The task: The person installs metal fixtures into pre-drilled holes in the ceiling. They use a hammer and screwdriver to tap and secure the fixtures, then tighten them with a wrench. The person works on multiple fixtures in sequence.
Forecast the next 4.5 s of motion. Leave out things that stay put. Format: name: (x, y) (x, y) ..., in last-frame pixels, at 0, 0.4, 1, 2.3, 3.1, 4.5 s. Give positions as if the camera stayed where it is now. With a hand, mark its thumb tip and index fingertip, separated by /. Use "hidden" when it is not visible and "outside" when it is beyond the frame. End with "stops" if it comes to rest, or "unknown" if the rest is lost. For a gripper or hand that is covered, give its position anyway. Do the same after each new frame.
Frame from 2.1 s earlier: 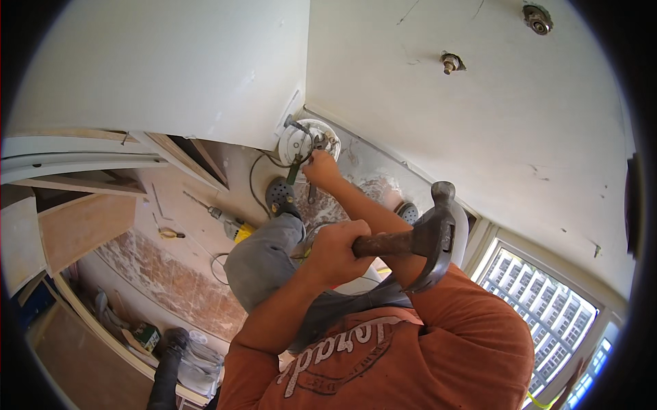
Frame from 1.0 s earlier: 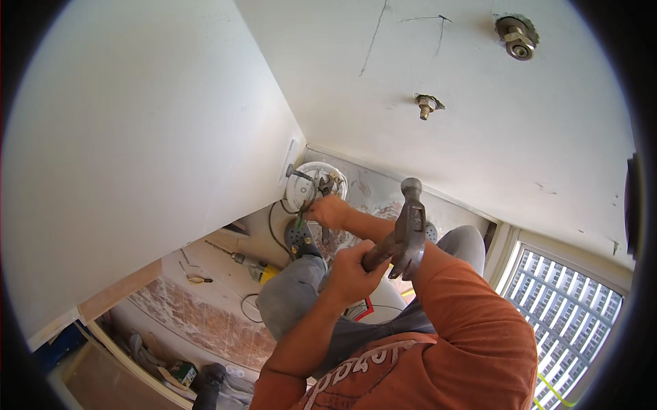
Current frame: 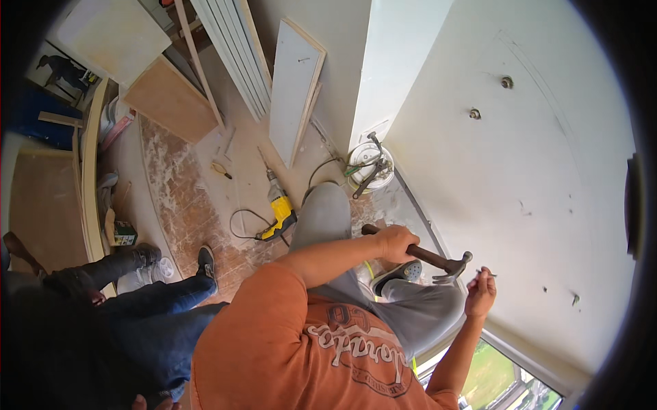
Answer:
claw hammer with brown handle: (423, 254) (480, 279) (480, 317) (520, 303) (538, 286) (517, 314)
small metal punch pin: (487, 273) (536, 302) (557, 307) (563, 296) stops
left hand: (415, 255)/(411, 248) (451, 290)/(454, 278) (469, 327)/(470, 305) (511, 311)/(514, 281) (522, 298)/(519, 272) (506, 322)/(512, 292)
right hand: (484, 272)/(481, 268) (534, 307)/(532, 299) (561, 308)/(558, 303) (567, 296)/(566, 293) (571, 293)/(570, 289) (568, 293)/(566, 293)

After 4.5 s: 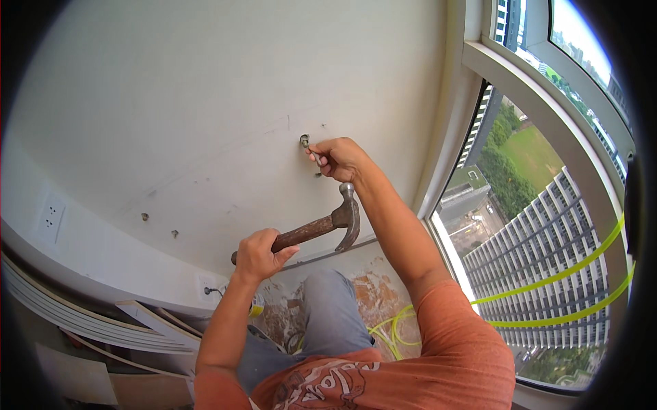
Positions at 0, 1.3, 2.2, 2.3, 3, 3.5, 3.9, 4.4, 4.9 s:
claw hammer with brown handle: (306, 233) (302, 229) (286, 245) (286, 245) (278, 236) (288, 213) (289, 213) (295, 241) (276, 281)
small metal punch pin: (314, 156) (313, 157) (304, 157) (303, 158) (304, 158) (303, 155) (306, 156) (309, 156) (326, 190)
left hand: (302, 251)/(275, 243) (299, 244)/(274, 243) (280, 266)/(268, 265) (281, 266)/(269, 265) (276, 258)/(268, 262) (287, 241)/(279, 238) (287, 233)/(277, 233) (289, 253)/(279, 242) (278, 289)/(276, 282)
right hand: (312, 148)/(310, 153) (312, 148)/(309, 152) (305, 154)/(305, 158) (305, 155)/(304, 159) (306, 151)/(305, 155) (306, 149)/(307, 153) (307, 149)/(307, 152) (308, 148)/(308, 151) (330, 188)/(329, 184)

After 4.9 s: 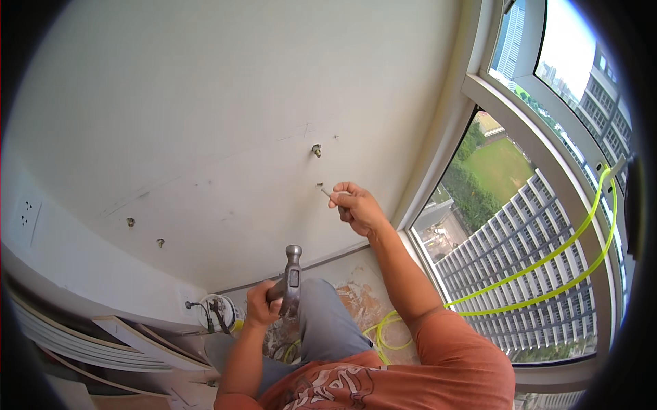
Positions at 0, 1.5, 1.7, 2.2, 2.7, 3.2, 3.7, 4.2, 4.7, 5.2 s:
claw hammer with brown handle: (280, 289) (274, 343) (272, 334) (286, 322) (310, 301) (309, 300) (298, 301) (284, 257) (286, 219) (302, 218)
small metal punch pin: (331, 198) (331, 307) (322, 309) hidden hidden hidden hidden (320, 277) (318, 278) (315, 280)
left hand: (285, 297)/(278, 290) (276, 340)/(277, 345) (281, 332)/(283, 338) (267, 344)/(266, 334) outside (220, 340)/(208, 332) (255, 349)/(247, 336) (288, 286)/(286, 286) (305, 236)/(305, 241) (327, 235)/(328, 240)
right hand: (336, 196)/(334, 192) (330, 299)/(322, 309) (321, 297)/(310, 307) (296, 308)/(295, 310) (305, 298)/(297, 297) (303, 297)/(293, 295) (291, 304)/(287, 294) (312, 283)/(314, 278) (313, 284)/(316, 280) (305, 289)/(309, 276)

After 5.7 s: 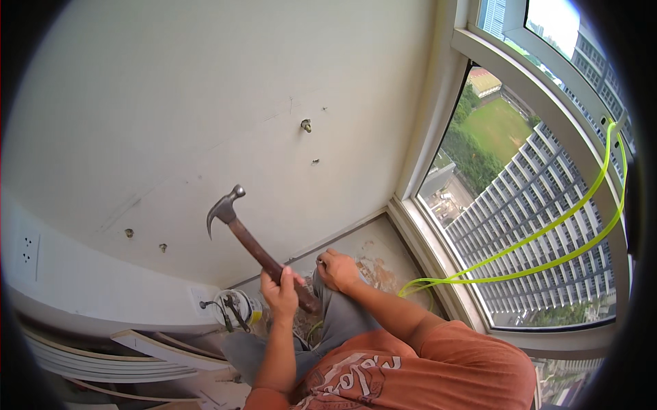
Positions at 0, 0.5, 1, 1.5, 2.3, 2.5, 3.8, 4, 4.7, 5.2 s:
claw hammer with brown handle: (260, 254) (239, 337) (244, 335) stops
small metal punch pin: (321, 263) (327, 260) (344, 221) (340, 125) (305, 289) (309, 291) (327, 137) (326, 130) (319, 133) (316, 264)
left hand: (285, 268)/(282, 269) (243, 338)/(246, 337) (245, 336)/(250, 331) stops
right hand: (319, 264)/(321, 260) (323, 262)/(325, 258) (332, 227)/(339, 207) (326, 141)/(335, 112) (314, 288)/(310, 284) (317, 296)/(313, 294) (322, 145)/(318, 125) (318, 141)/(318, 120) (321, 142)/(322, 121) (317, 267)/(320, 264)

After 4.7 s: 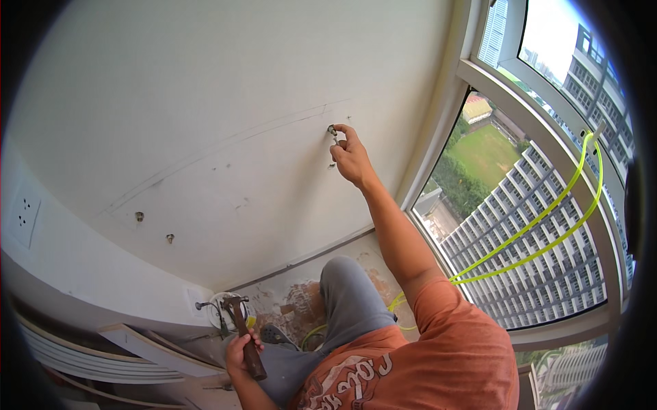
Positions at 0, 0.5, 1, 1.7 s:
small metal punch pin: (337, 140) (321, 266) (335, 141) (341, 131)
right hand: (339, 148)/(339, 131) (322, 268)/(324, 266) (334, 143)/(332, 155) (335, 130)/(339, 146)

